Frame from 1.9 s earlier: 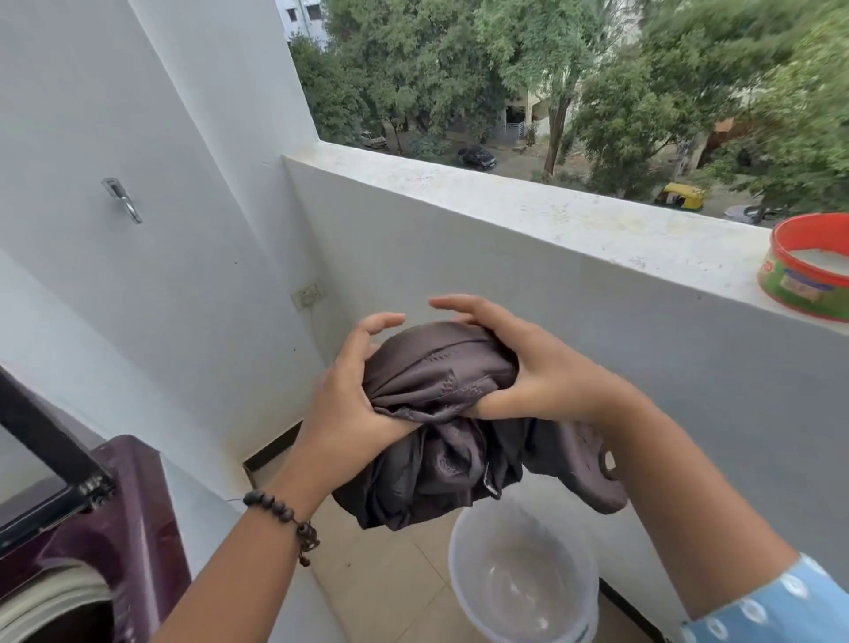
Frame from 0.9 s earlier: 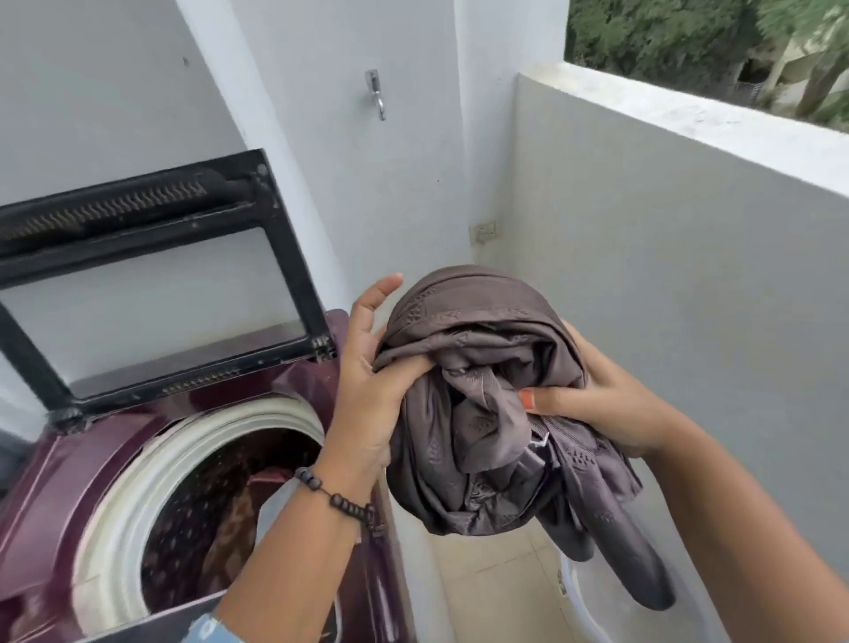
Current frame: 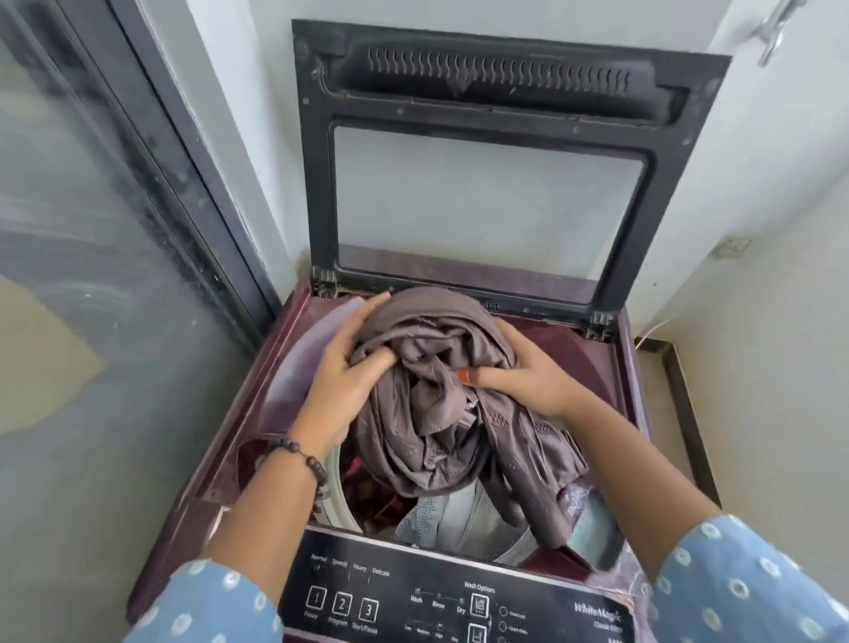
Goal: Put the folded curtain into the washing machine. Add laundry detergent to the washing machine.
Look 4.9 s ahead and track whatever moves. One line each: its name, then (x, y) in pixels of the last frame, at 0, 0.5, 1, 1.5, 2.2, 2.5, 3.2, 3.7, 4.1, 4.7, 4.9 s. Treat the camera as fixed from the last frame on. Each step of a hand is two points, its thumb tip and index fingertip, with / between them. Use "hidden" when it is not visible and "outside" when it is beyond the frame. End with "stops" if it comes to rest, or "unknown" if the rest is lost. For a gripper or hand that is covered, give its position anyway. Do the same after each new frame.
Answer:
grey-brown curtain: (438, 398) (454, 419) (449, 422) (481, 437) stops
left hand: (394, 350)/(395, 297) (451, 398)/(416, 365) (438, 410)/(418, 356) (492, 432)/(485, 361) (847, 587)/outside outside unknown
right hand: (458, 378)/(462, 321) (481, 393)/(499, 356) (469, 411)/(485, 362) (508, 431)/(522, 365) outside outside unknown

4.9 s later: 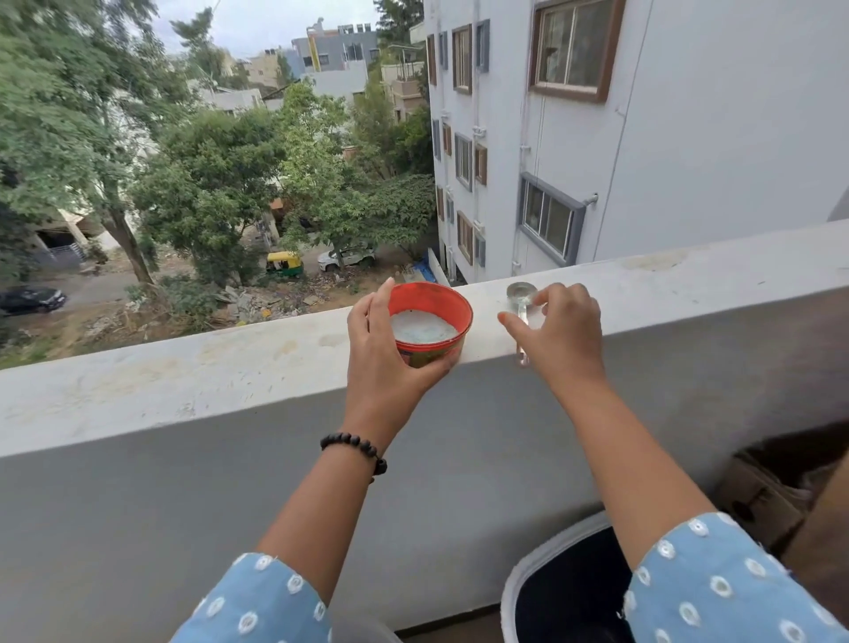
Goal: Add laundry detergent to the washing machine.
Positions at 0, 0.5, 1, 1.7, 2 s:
red and green detergent tub: (427, 322) (444, 324) (401, 348) outside hidden
metal measuring spoon: (521, 313) (516, 302) (418, 305) outside hidden
left hand: (457, 351)/(391, 279) (473, 353)/(408, 281) (440, 381)/(335, 296) outside unknown
right hand: (504, 314)/(535, 304) (522, 318)/(531, 331) (440, 306)/(453, 321) outside outside

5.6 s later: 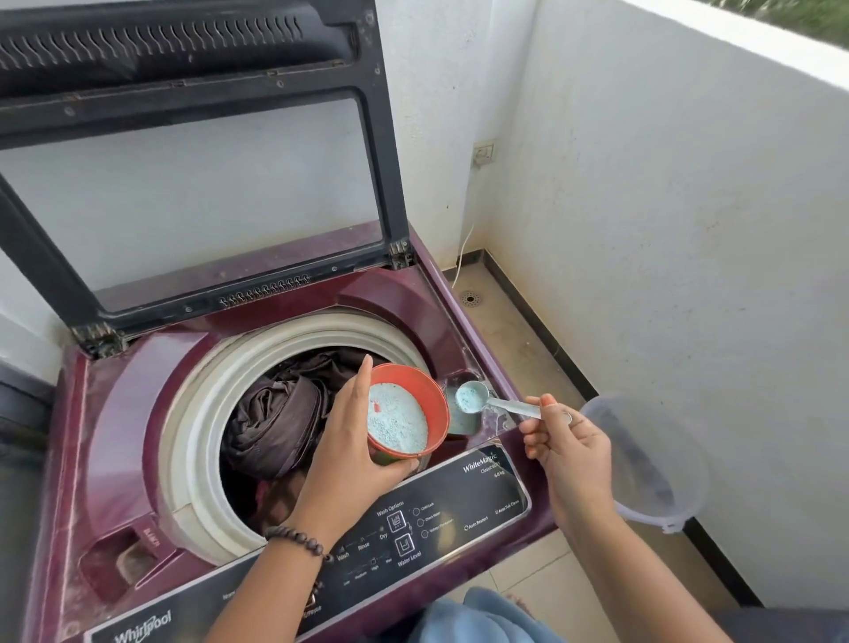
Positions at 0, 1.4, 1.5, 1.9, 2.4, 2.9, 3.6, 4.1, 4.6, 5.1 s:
red and green detergent tub: (402, 414) (397, 402) (395, 401) (398, 409) (408, 416) (385, 410) (379, 413) (411, 403) (454, 377) (611, 365)
metal measuring spoon: (496, 402) (424, 408) (420, 417) (421, 435) (441, 420) (495, 386) (464, 381) (414, 409) (456, 379) (607, 367)
left hand: (421, 461)/(366, 354) (408, 450)/(368, 336) (406, 451)/(364, 338) (418, 461)/(366, 348) (422, 469)/(366, 356) (402, 461)/(342, 355) (393, 463)/(337, 358) (431, 458)/(365, 343) (483, 438)/(391, 306) (611, 441)/(530, 291)
right hand: (544, 398)/(522, 403) (449, 418)/(437, 411) (448, 420)/(434, 416) (464, 407)/(445, 429) (495, 397)/(469, 414) (551, 380)/(527, 386) (496, 389)/(482, 383) (452, 380)/(451, 390) (441, 437)/(505, 311) (605, 422)/(663, 299)

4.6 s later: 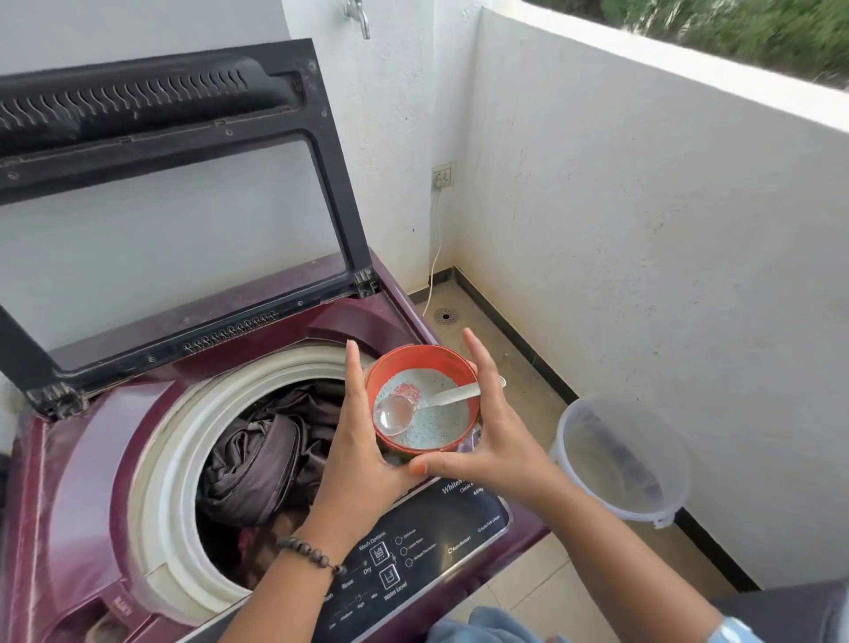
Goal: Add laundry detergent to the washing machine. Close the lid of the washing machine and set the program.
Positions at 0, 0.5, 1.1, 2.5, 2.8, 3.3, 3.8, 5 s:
red and green detergent tub: (422, 400) (566, 373) outside outside outside outside outside hidden
metal measuring spoon: (424, 402) (565, 375) outside outside outside outside outside hidden
left hand: (454, 458)/(352, 338) (575, 446)/(482, 311) outside/(830, 270) outside outside outside outside (617, 300)/(562, 202)
right hand: (412, 462)/(463, 331) (565, 429)/(605, 307) outside outside outside outside outside (620, 287)/(661, 177)

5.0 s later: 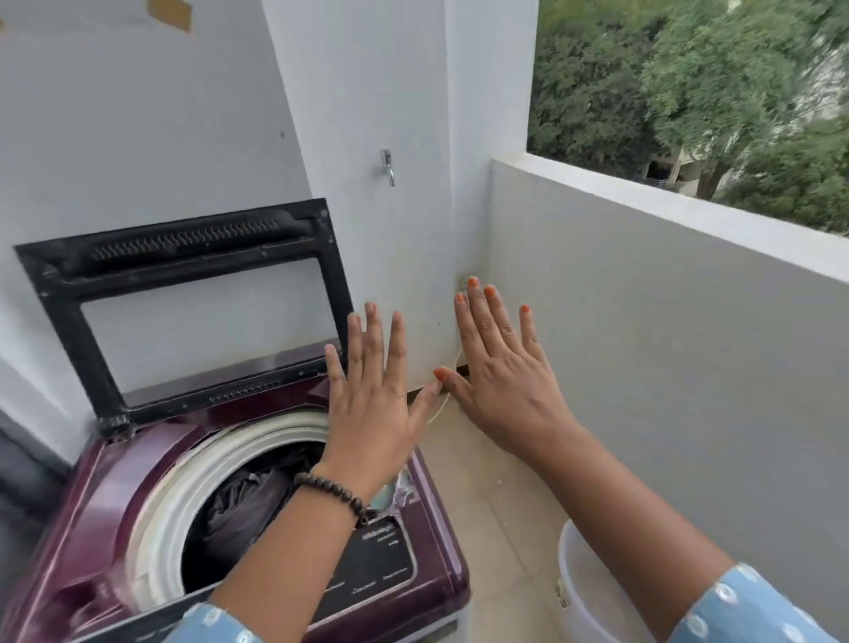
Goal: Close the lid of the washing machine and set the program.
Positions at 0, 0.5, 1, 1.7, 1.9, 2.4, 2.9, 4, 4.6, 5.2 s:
washing machine lid with window: (206, 316) (206, 316) (206, 316) (222, 307) (224, 306) (218, 308) (208, 330) (234, 454) (246, 465) (243, 472)
left hand: (438, 372)/(388, 306) (196, 420)/(150, 363) (173, 390)/(134, 347) (178, 261)/(149, 220) (181, 255)/(154, 215) (170, 265)/(138, 224) (144, 315)/(114, 265) (209, 599)/(197, 521) (229, 629)/(214, 553) (197, 589)/(210, 542)
right hand: (440, 363)/(466, 291) (209, 408)/(232, 339) (184, 374)/(205, 323) (186, 247)/(195, 208) (183, 246)/(193, 210) (165, 239)/(185, 218) (151, 284)/(177, 260) (198, 556)/(231, 522) (241, 551)/(252, 548) (243, 550)/(252, 543)

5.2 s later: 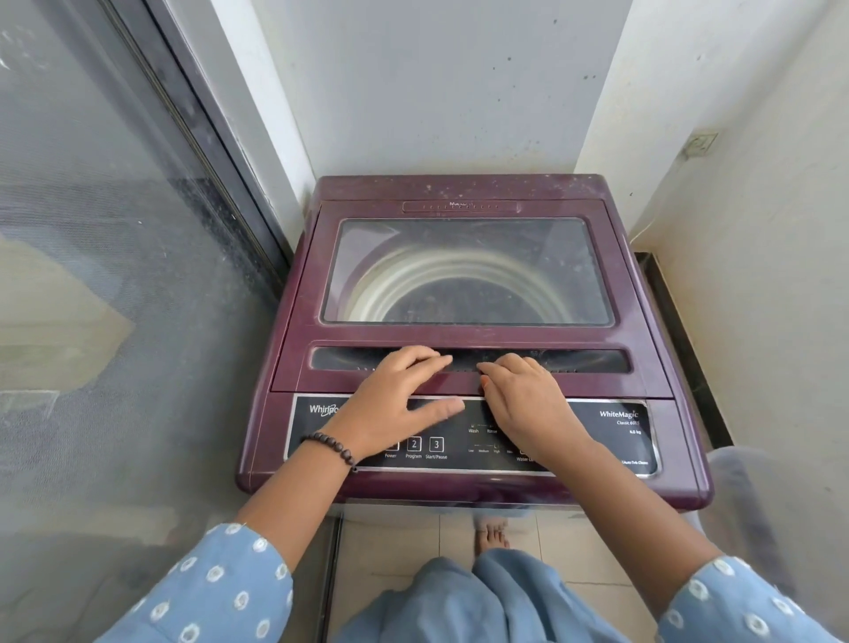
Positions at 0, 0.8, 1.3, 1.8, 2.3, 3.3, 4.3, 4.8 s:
left hand: (462, 402)/(452, 357) (364, 339)/(430, 386) (379, 367)/(429, 389) (376, 374)/(427, 398) (375, 379)/(423, 402) (374, 379)/(419, 402) (386, 377)/(422, 393) (402, 371)/(448, 393)
right hand: (487, 378)/(481, 371) (411, 425)/(428, 344) (394, 446)/(418, 362) (384, 446)/(415, 369) (381, 447)/(411, 370) (376, 448)/(402, 368) (395, 452)/(407, 363) (419, 457)/(434, 362)

